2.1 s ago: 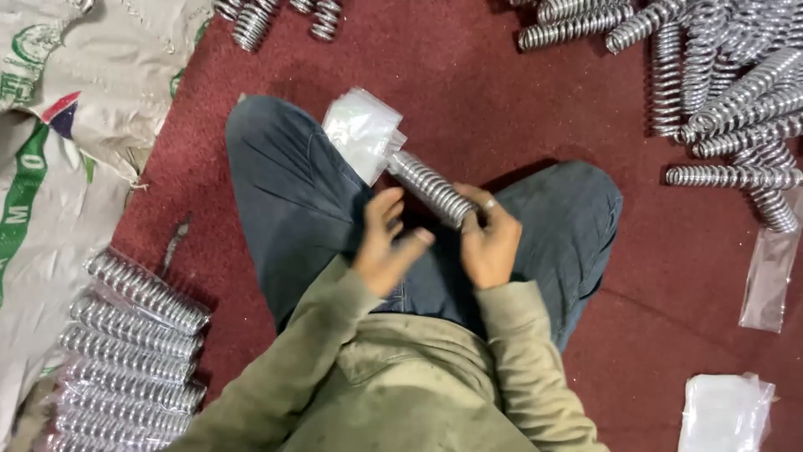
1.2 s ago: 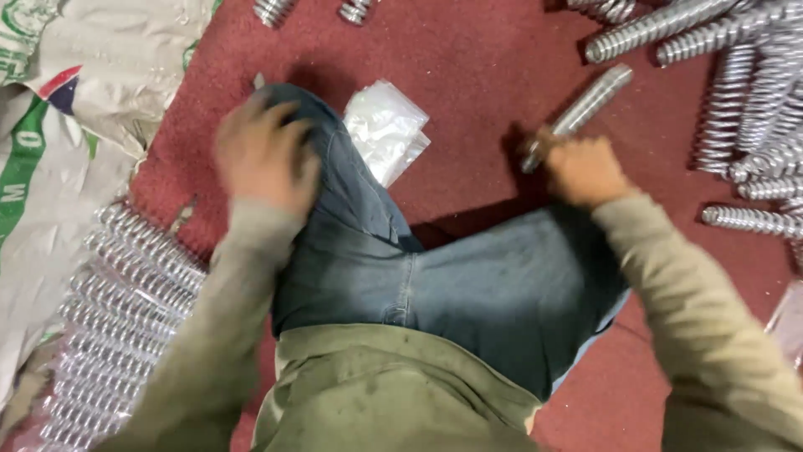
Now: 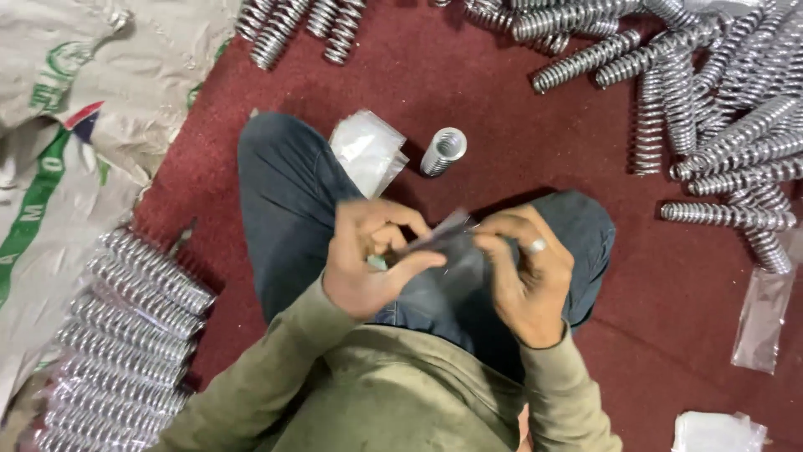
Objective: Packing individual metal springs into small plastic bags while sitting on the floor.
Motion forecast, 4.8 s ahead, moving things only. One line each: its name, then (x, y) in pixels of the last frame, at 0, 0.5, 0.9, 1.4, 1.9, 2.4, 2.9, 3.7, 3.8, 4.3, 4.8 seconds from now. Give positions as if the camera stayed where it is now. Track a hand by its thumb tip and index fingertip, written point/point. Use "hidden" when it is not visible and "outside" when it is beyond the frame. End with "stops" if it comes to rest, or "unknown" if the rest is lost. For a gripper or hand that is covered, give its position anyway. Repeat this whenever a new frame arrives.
metal coil spring: (443, 151) (443, 151) (443, 151) (449, 163) (438, 181) (428, 218) (138, 220) (140, 382) (138, 385) (101, 396) (101, 396)
metal coil spring: (344, 31) (344, 31) (344, 31) (344, 31) (344, 31) (344, 31) (344, 19) (344, 6) outside (414, 56) (452, 133)
clear plastic bag: (445, 249) (418, 255) (444, 167) (446, 156) (435, 167) (424, 213) (130, 218) (139, 381) (137, 384) (101, 396) (101, 396)
row of bagged springs: (119, 370) (119, 370) (119, 370) (119, 370) (119, 370) (119, 370) (119, 370) (115, 446) (117, 437) (75, 440) (75, 440)
left hand: (447, 254)/(397, 196) (403, 201)/(420, 229) (435, 119)/(443, 106) (442, 183)/(436, 141) (444, 241)/(433, 195) (464, 262)/(448, 207) (209, 236)/(108, 215) (137, 385)/(128, 360) (132, 378)/(127, 360) (364, 114)/(346, 105) (343, 126)/(336, 120)
right hand: (470, 235)/(475, 228) (451, 213)/(449, 229) (466, 122)/(462, 127) (445, 169)/(454, 150) (448, 205)/(445, 196) (442, 215)/(449, 184) (359, 289)/(332, 267) (365, 63)/(324, 38) (354, 47)/(314, 39) (441, 155)/(446, 130) (445, 115)/(468, 104)

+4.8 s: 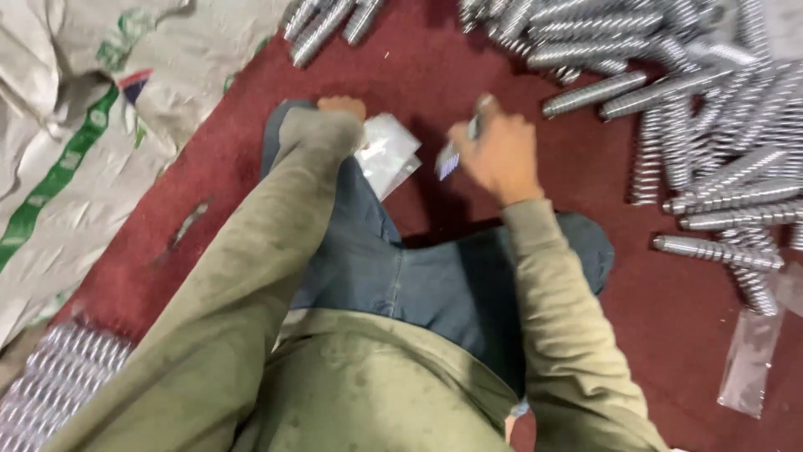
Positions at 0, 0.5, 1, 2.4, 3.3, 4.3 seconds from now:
metal coil spring: (462, 144) (454, 185) (458, 188) (452, 200) (438, 212) (118, 313)
clear plastic bag: hidden (408, 95) (419, 298) (488, 215) (433, 208) (118, 313)
left hand: (361, 134)/(355, 128) (407, 92)/(380, 90) (406, 255)/(416, 317) (430, 216)/(445, 183) (476, 233)/(483, 218) (200, 244)/(201, 213)
right hand: (457, 126)/(478, 120) (437, 179)/(456, 177) (507, 230)/(504, 235) (455, 206)/(460, 206) (463, 221)/(486, 186) (568, 99)/(591, 118)

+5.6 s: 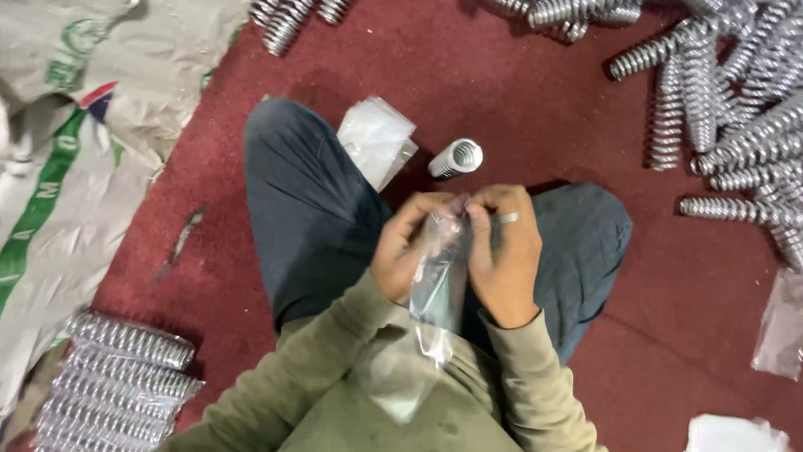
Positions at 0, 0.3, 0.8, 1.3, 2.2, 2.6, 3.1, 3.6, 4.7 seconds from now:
metal coil spring: (457, 158) (457, 158) (452, 160) (434, 157) (250, 165) (141, 275) (139, 298) stops
metal coil spring: (700, 98) (700, 98) (700, 98) (700, 98) (700, 98) (691, 85) (479, 148) hidden (456, 165)
clear plastic bag: (424, 308) (381, 254) (444, 164) (438, 139) (248, 152) (143, 272) (132, 309) stops
clear plastic bag: hidden hidden hidden hidden hidden hidden hidden (421, 200) (449, 169)
left hand: (449, 229)/(452, 214) (427, 172)/(434, 195) (426, 171)/(422, 137) (440, 212)/(418, 163) (298, 220)/(243, 176) (182, 282)/(137, 277) (337, 110)/(333, 102) (425, 165)/(408, 138) (430, 172)/(420, 130)
right hand: (476, 200)/(476, 202) (462, 197)/(460, 196) (455, 160)/(460, 153) (437, 215)/(439, 165) (404, 241)/(394, 206) (641, 136)/(699, 116) (473, 153)/(495, 135) (433, 170)/(434, 171) (461, 157)/(464, 153)

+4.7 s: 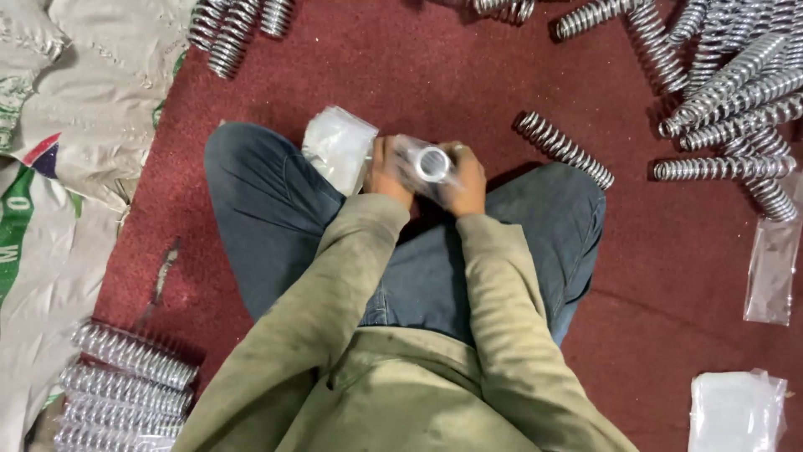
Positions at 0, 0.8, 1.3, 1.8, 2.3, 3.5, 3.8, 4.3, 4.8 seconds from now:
metal coil spring: (430, 164) (417, 206) (281, 216) hidden hidden (137, 333) stops
metal coil spring: (565, 149) (565, 149) (565, 149) (533, 130) (442, 171) (443, 159) (439, 162) (423, 142) (396, 183)
clear plastic bag: (424, 169) (421, 201) (278, 203) hidden hidden (137, 333) stops
clear plastic bag: hidden hidden hidden hidden hidden (423, 237) (435, 180) (424, 115) (387, 181)
left hand: (407, 173)/(391, 134) (458, 209)/(443, 191) (335, 239)/(264, 194) (181, 262)/(168, 247) (297, 132)/(297, 128) (428, 157)/(430, 166) (399, 169)/(403, 157) (428, 193)/(404, 162) (443, 195)/(443, 207)
right hand: (433, 156)/(437, 152) (424, 221)/(417, 224) (342, 303)/(317, 245) (514, 144)/(528, 105) (431, 178)/(440, 158) (463, 170)/(464, 173) (436, 159)/(440, 162) (411, 223)/(434, 167) (438, 203)/(453, 167)

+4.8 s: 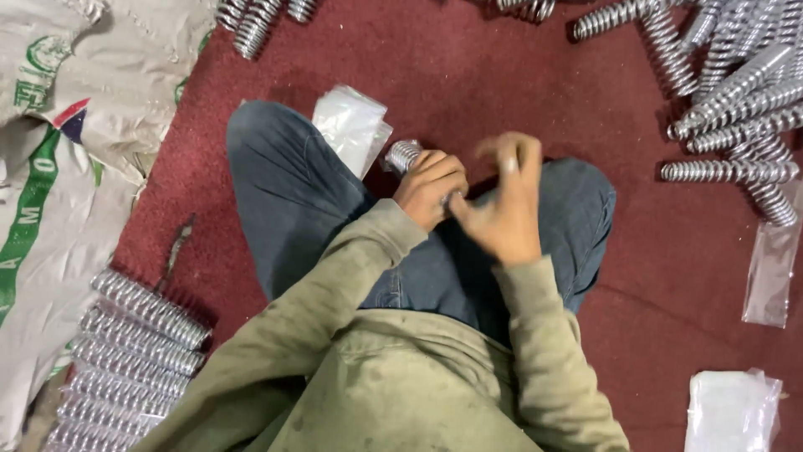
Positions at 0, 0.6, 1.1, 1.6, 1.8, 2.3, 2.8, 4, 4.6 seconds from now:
metal coil spring: (420, 169) (137, 228) (145, 244) (155, 261) stops
metal coil spring: (301, 10) (301, 10) outside (484, 107) (445, 142) (455, 153) (455, 153) (451, 166) (435, 193)
clear plastic bag: (414, 166) (134, 216) (148, 237) (161, 258) stops
clear plastic bag: hidden hidden hidden hidden hidden (385, 152) (457, 279) (447, 169) (435, 193)
left hand: (464, 184)/(463, 197) (195, 235)/(89, 239) (338, 27)/outside (312, 95)/(313, 77) (323, 130)/(307, 107) (393, 128)/(391, 132) (425, 223)/(444, 216) (427, 196)/(425, 154) (451, 200)/(465, 161)
right hand: (460, 191)/(478, 154) (355, 240)/(337, 189) (415, 193)/(415, 170) (451, 100)/(471, 95) (412, 163)/(419, 144) (399, 143)/(422, 93) (471, 221)/(476, 213) (431, 176)/(455, 151) (435, 208)/(430, 215)

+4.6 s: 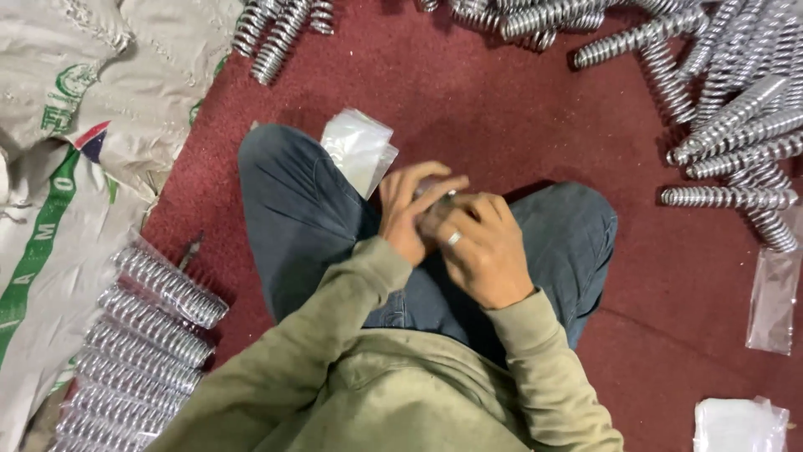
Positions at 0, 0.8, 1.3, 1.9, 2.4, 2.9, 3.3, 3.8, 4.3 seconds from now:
metal coil spring: (437, 213) (163, 242) (178, 309) (119, 434) (117, 417) stops
metal coil spring: hidden hidden hidden (330, 18) (416, 118) (433, 181) (447, 171) (447, 171) (447, 183)
clear plastic bag: (437, 213) (161, 241) (180, 309) (120, 436) (117, 417) stops
clear plastic bag: hidden hidden hidden hidden hidden (367, 97) (432, 296) (445, 238) (445, 209)
row of bagged springs: (107, 429) (107, 429) (155, 425) outside outside stops
left hand: (452, 219)/(467, 182) (218, 270)/(128, 242) (196, 303)/(188, 297) (168, 397)/(162, 367) (341, 129)/(329, 118) (338, 89)/(345, 63) (433, 244)/(437, 220) (441, 152)/(439, 150) (427, 202)/(412, 167)
right hand: (437, 228)/(432, 234) (337, 304)/(308, 248) (355, 274)/(342, 247) (311, 18)/(331, 2) (438, 172)/(453, 137) (412, 176)/(438, 153) (449, 232)/(455, 227) (482, 155)/(478, 157) (443, 187)/(454, 166)

